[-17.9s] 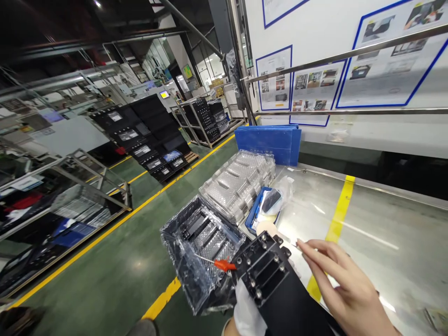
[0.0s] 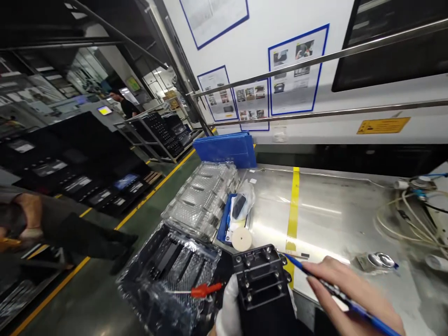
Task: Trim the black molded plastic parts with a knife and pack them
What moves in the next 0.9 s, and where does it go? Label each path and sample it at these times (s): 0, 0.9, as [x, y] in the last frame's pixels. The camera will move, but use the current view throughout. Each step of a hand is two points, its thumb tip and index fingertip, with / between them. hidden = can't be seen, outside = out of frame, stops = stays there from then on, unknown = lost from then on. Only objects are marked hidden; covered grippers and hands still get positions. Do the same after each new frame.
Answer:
blue marker pen: [341, 296] [292, 311]
right hand: [313, 281]/[309, 266] [276, 304]/[267, 292]

